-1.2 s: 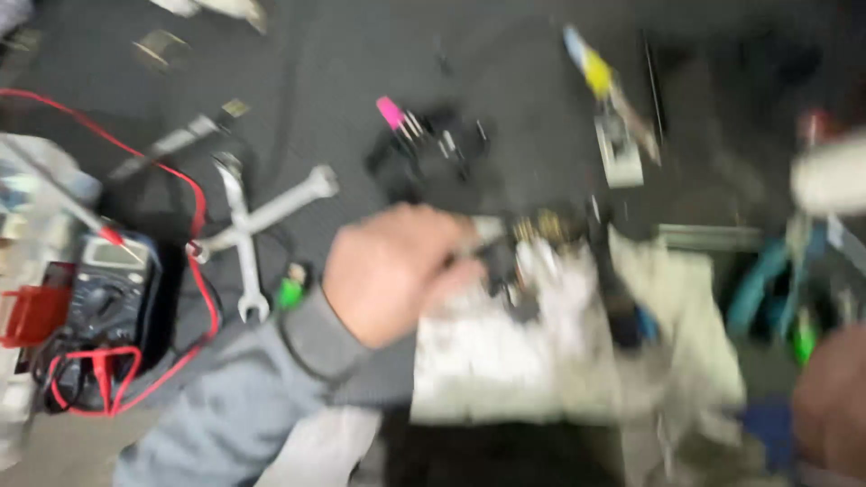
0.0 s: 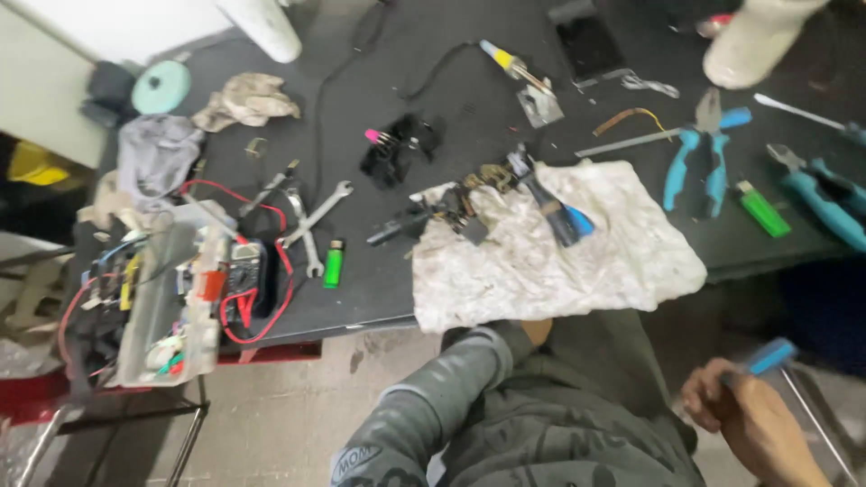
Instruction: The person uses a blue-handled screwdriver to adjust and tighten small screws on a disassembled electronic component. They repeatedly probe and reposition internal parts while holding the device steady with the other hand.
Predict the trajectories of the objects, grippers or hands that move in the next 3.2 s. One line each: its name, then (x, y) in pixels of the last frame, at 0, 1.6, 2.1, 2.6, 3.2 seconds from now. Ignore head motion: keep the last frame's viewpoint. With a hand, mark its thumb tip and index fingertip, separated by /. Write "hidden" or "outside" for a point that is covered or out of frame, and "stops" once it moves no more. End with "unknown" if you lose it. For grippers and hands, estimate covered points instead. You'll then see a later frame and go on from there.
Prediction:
blue-handled screwdriver: (760, 363) (479, 264) (486, 267) (622, 298) (789, 337)
right hand: (741, 369)/(717, 400) (458, 261)/(461, 245) (463, 270)/(463, 254) unknown

